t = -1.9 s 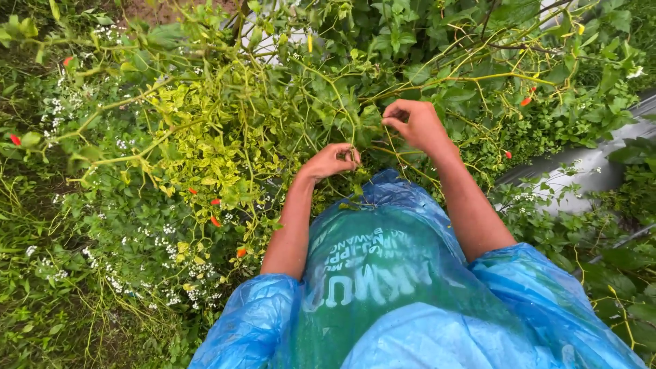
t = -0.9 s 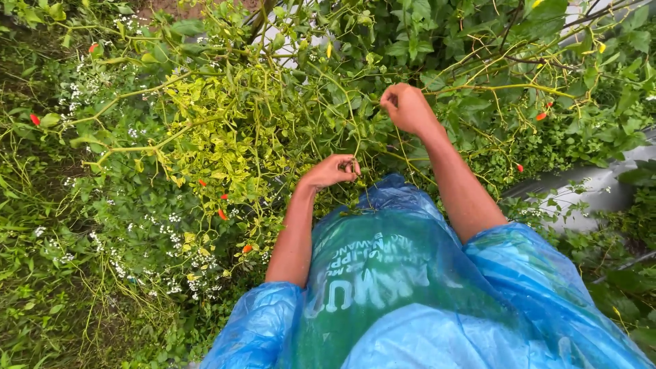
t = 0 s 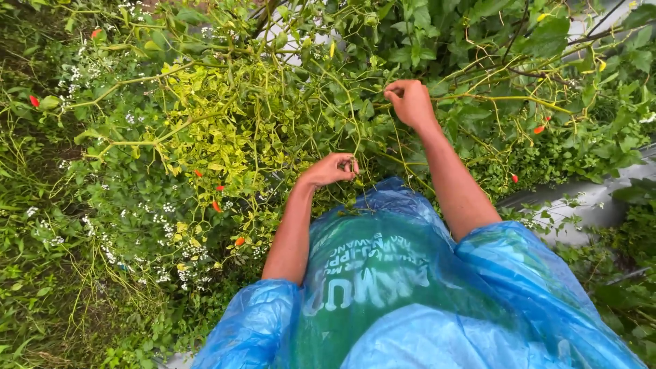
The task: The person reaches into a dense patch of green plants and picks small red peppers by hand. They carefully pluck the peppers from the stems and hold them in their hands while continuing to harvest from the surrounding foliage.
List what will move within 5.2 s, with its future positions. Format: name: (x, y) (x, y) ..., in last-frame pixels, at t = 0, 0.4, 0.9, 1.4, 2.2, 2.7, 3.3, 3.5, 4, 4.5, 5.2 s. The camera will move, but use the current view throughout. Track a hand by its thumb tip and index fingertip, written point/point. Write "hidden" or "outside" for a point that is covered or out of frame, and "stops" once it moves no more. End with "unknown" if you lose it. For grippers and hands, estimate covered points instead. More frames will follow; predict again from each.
right hand: (384, 96)/(384, 91) (387, 112)/(380, 110) (384, 80)/(385, 79) (379, 84)/(380, 87) (342, 79)/(337, 74) (318, 91)/(318, 85) (321, 85)/(321, 79) (325, 84)/(323, 77) (325, 89)/(325, 81) (320, 68)/(328, 66) (310, 39)/(317, 25)

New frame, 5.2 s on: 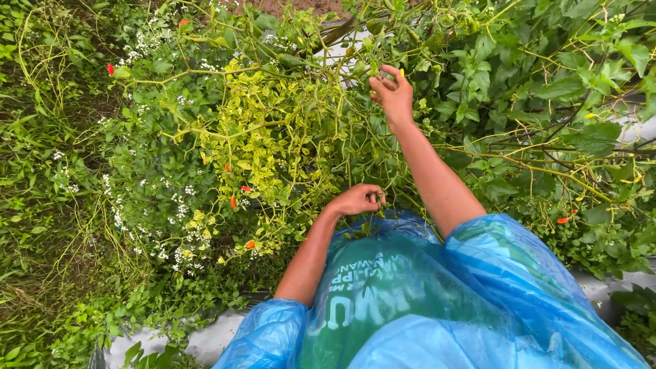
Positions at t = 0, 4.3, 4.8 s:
right hand: (371, 79)/(380, 67) (390, 74)/(396, 61) (391, 69)/(397, 57)

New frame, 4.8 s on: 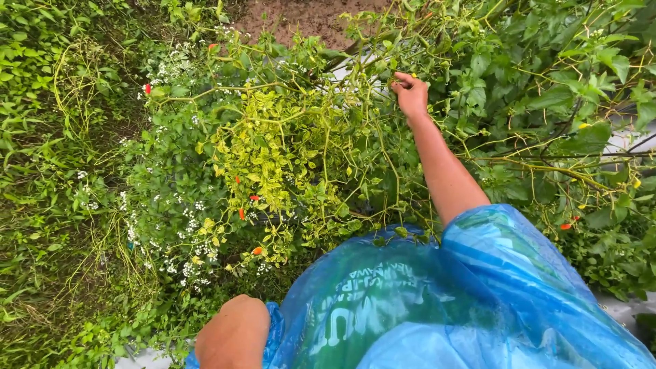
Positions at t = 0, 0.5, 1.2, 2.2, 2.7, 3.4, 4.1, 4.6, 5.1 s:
right hand: (387, 87)/(392, 76) (391, 84)/(396, 71) (390, 87)/(386, 78) (345, 101)/(340, 95) (340, 131)/(326, 125) (346, 156)/(357, 149) (358, 174)/(363, 168) (408, 116)/(401, 112) (366, 117)/(367, 120)

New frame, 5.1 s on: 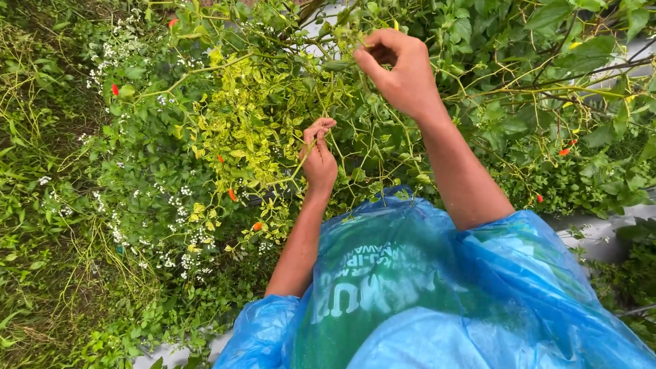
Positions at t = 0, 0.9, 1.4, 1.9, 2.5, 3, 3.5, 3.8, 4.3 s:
small green leafy sprig: hidden (403, 85) (402, 84) (390, 88) (365, 110) (371, 130) (373, 137) (384, 120) (419, 80)
left hand: (320, 132)/(327, 128) (372, 133)/(379, 125) (387, 105)/(395, 77) (385, 103)/(393, 91) (378, 118)/(380, 114) (375, 137)/(381, 128) (374, 141)/(379, 130) (379, 137)/(381, 132) (368, 138)/(371, 136)
right hand: (358, 53)/(359, 57) (407, 90)/(414, 84) (405, 90)/(403, 81) (394, 104)/(394, 86) (401, 92)/(401, 86) (383, 139)/(380, 129) (384, 144)/(386, 141) (384, 132)/(385, 131) (413, 87)/(420, 90)

